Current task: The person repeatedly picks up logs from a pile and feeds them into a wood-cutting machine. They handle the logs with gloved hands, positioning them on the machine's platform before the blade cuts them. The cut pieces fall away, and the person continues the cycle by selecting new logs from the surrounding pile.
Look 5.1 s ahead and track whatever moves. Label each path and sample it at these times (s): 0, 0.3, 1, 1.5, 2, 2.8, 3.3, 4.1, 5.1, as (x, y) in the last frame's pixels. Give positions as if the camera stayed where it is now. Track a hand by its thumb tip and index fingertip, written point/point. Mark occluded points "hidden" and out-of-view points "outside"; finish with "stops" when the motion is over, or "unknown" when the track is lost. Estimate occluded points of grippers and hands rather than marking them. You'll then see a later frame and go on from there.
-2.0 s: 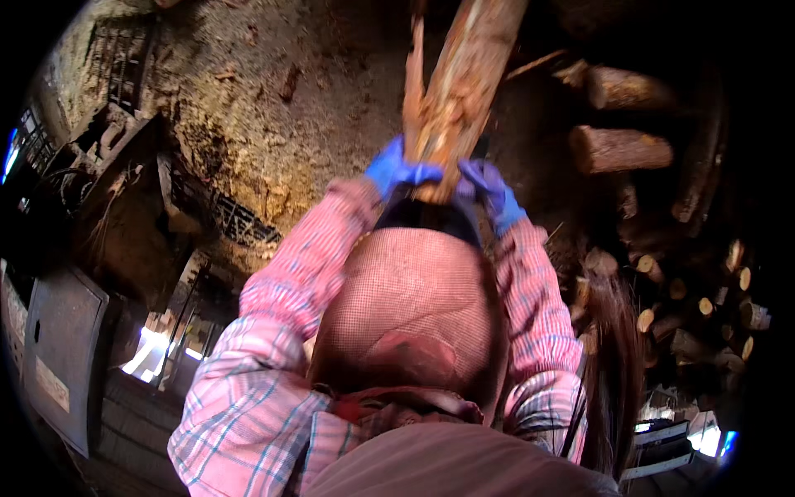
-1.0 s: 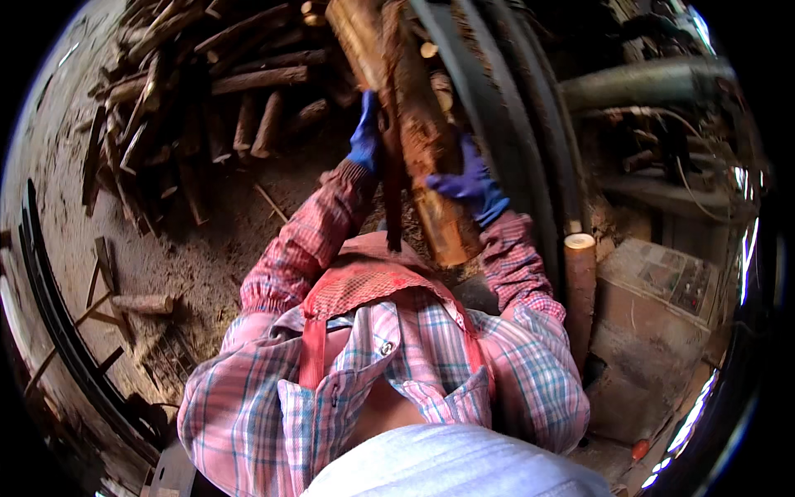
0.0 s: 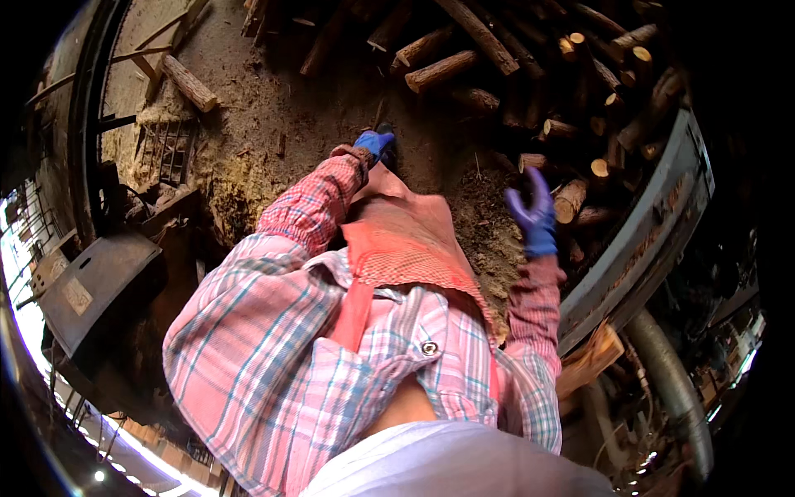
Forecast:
thick rough-barked log: (475, 98) (475, 98) (475, 114) (427, 108) (418, 136) (627, 274) (592, 277) hidden hidden
reddish bark log: (441, 71) (441, 71) (441, 71) (441, 71) (441, 71) (441, 71) (441, 71) (441, 71) (423, 41)
long straight bark log: (478, 34) (478, 34) (478, 34) (478, 34) (478, 34) (478, 34) (478, 34) (478, 34) (443, 1)
left hand: (388, 138)/(381, 144) (379, 132)/(366, 137) (433, 124)/(438, 132) (428, 108)/(419, 110) (375, 138)/(382, 141) (658, 234)/(671, 198) (398, 83)/(393, 89) (372, 62)/(364, 72) (405, 53)/(403, 37)
right hand: (510, 192)/(529, 171) (466, 157)/(472, 158) (495, 101)/(491, 106) (455, 125)/(445, 133) (458, 133)/(429, 115) (625, 275)/(674, 277) (535, 320)/(580, 332) (494, 111)/(509, 102) (452, 22)/(467, 10)

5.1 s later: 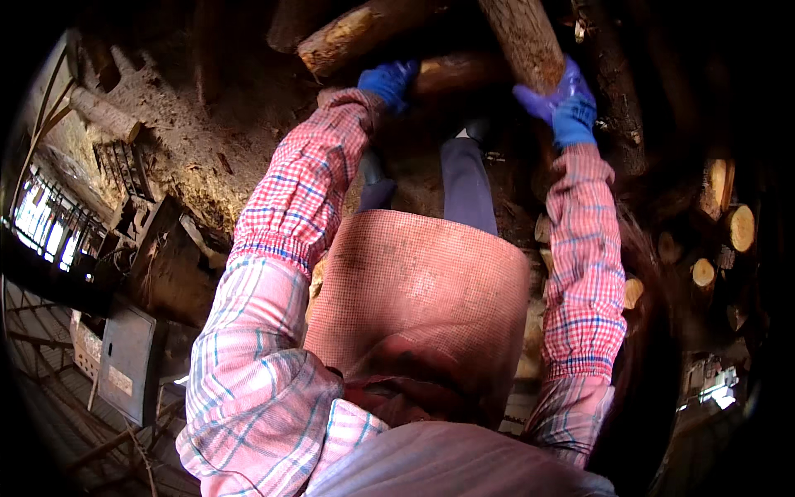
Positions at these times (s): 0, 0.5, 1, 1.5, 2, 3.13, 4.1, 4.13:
reddish bark log: (453, 75) (309, 316) outside outside outside outside hidden hidden
long straight bark log: (524, 37) (478, 400) outside (502, 472) outside hidden hidden hidden
brown log with yellow patches: (360, 31) (360, 31) (360, 31) (360, 31) (360, 31) (360, 31) outside outside
log with splintered branch stub: (609, 97) (609, 97) (609, 97) (609, 97) (609, 97) (609, 97) outside outside
left hand: (413, 107)/(416, 61) (327, 277)/(346, 233) outside/(435, 494) outside outside (227, 11)/(228, 15) outside outside
right hand: (521, 92)/(562, 58) (474, 377)/(478, 309) outside (464, 448)/(498, 468) outside (469, 398)/(669, 349) unknown

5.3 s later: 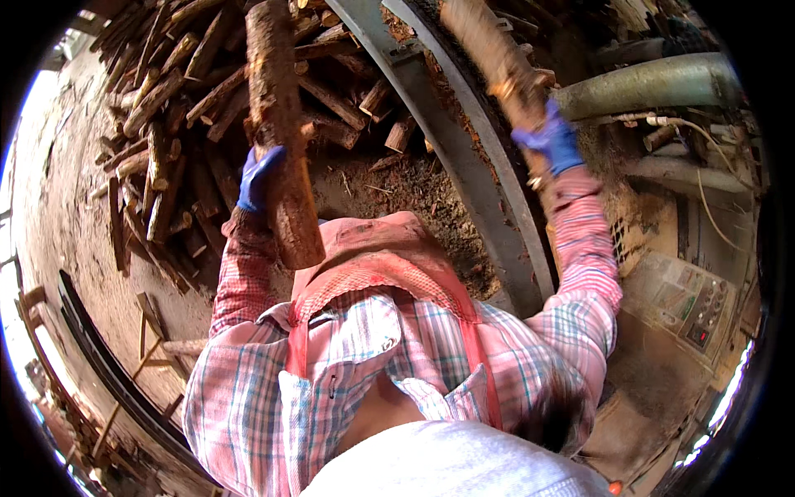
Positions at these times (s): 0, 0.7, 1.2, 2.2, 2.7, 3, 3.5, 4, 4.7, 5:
brown log with yellow patches: (283, 137) (305, 119) (315, 151) (490, 29) hidden hidden hidden (572, 225) hidden hidden
log with splintered branch stub: (503, 75) (492, 194) (492, 194) hidden hidden hidden hidden hidden hidden hidden
slim straight log: hidden (288, 205) (288, 205) (288, 205) (288, 205) (299, 210) (271, 224) (401, 81) (507, 41) (475, 67)
left hand: (275, 151)/(275, 138) (283, 146)/(270, 98) (262, 100)/(264, 70) (316, 220)/(303, 218) (313, 231)/(301, 224) (321, 210)/(320, 200) (320, 236)/(320, 218) (274, 168)/(253, 146) (262, 229)/(245, 220) (244, 270)/(242, 269)
right hand: (514, 126)/(552, 90) (374, 110)/(334, 51) (337, 147)/(325, 109) (496, 84)/(521, 59) (417, 238)/(417, 217) (430, 234)/(433, 217) (349, 242)/(337, 209) (416, 126)/(430, 81) (517, 89)/(540, 64) (353, 135)/(365, 112)

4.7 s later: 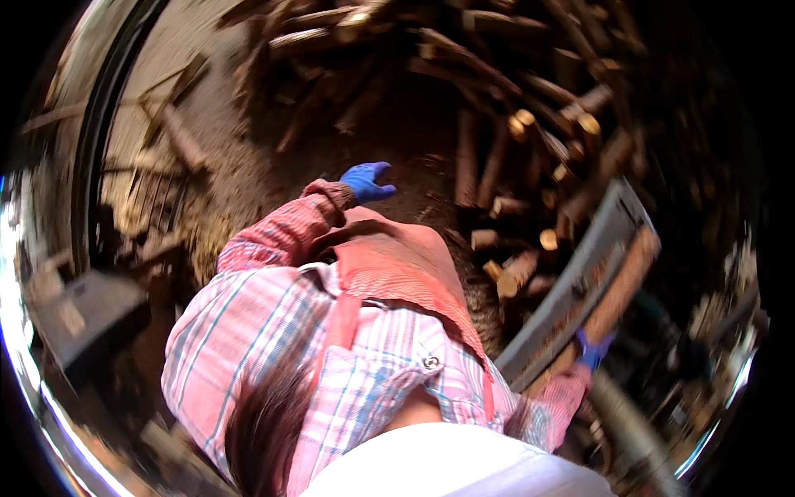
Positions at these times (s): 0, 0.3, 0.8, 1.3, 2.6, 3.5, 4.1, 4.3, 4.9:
slim straight log: (615, 298) (597, 297) hidden hidden hidden hidden hidden hidden hidden
slim yellowish log: (302, 118) (302, 118) (302, 118) (307, 140) (615, 255) (504, 407) (422, 471) stops
slim knotty bark log: (500, 75) (500, 75) (500, 75) (500, 75) (500, 75) (457, 65) (495, 100) (520, 130) (634, 226)
left hand: (392, 191)/(385, 165) (320, 178)/(315, 173) (304, 126)/(293, 123) (315, 131)/(312, 131) (452, 180)/(446, 164) (456, 61)/(452, 68) (496, 82)/(508, 95) (539, 103)/(544, 117) (597, 175)/(591, 176)
right hand: (583, 317)/(606, 319) (500, 228)/(519, 227) (418, 222)/(434, 222) (411, 186)/(426, 187) (588, 286)/(619, 288) (594, 191)/(618, 185) (588, 174)/(614, 170) (543, 164)/(551, 159) (634, 226)/(636, 230)

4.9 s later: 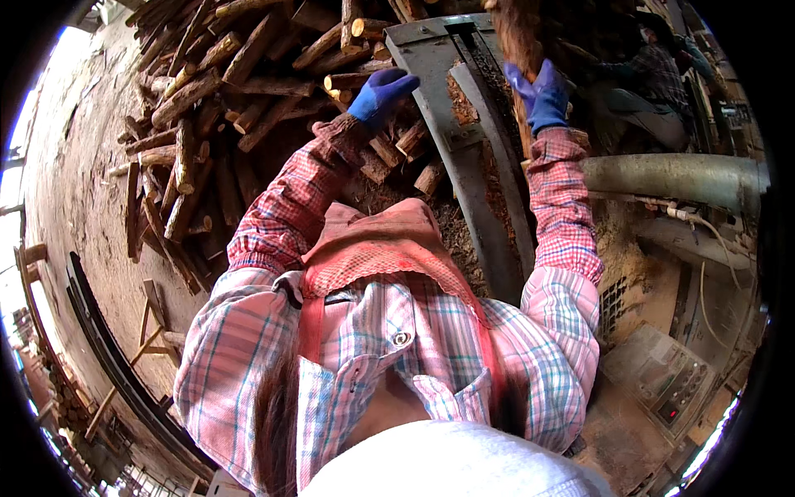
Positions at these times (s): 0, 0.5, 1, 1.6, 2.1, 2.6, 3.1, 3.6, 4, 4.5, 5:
slim knotty bark log: (522, 56) (540, 86) (549, 270) (549, 270) (549, 270) (549, 270) (549, 270) (549, 270) (549, 270) hidden hidden
slim brown log: hidden hidden hidden outside (537, 37) (546, 276) (545, 174) (531, 126) (484, 137) (562, 439) (562, 439)
left hand: (414, 79)/(417, 82) (314, 115)/(319, 122) (449, 26)/(450, 32) outside (387, 76)/(413, 84) (455, 273)/(459, 274) (534, 114)/(537, 147) (444, 31)/(464, 20) (270, 142)/(275, 150) (302, 152)/(299, 147) (373, 16)/outside
right hand: (512, 64)/(524, 60) (533, 120)/(566, 102) (408, 60)/(427, 42) (393, 59)/(414, 41) (486, 45)/(498, 46) (527, 261)/(525, 252) (453, 166)/(510, 180) (472, 140)/(528, 110) (501, 218)/(533, 195) (393, 171)/(430, 134) (441, 197)/(472, 172)

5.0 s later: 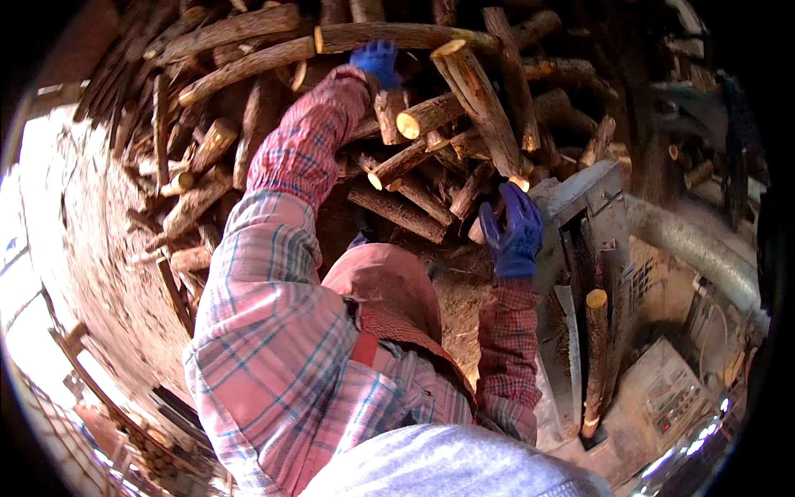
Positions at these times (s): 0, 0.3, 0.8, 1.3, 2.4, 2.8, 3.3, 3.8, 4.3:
long orange-brown log: (404, 37) (400, 45) (365, 78) (648, 231) (628, 388) stops
long brown log: hidden hidden hidden hidden hidden hidden hidden (482, 166) (646, 361)
left hand: (398, 80)/(391, 51) (400, 39)/(405, 17) (376, 78)/(370, 60) (618, 289)/(666, 235) (342, 239)/(335, 236) (350, 82)/(336, 83) (366, 75)/(364, 75) (453, 183)/(461, 159) (620, 318)/(653, 312)
right hand: (486, 207)/(502, 188) (510, 229)/(524, 206) (504, 213)/(520, 193) (641, 319)/(668, 286) (521, 282)/(535, 264) (534, 296)/(540, 282) (539, 312)/(543, 301) (519, 297)/(529, 287) (513, 281)/(520, 281)

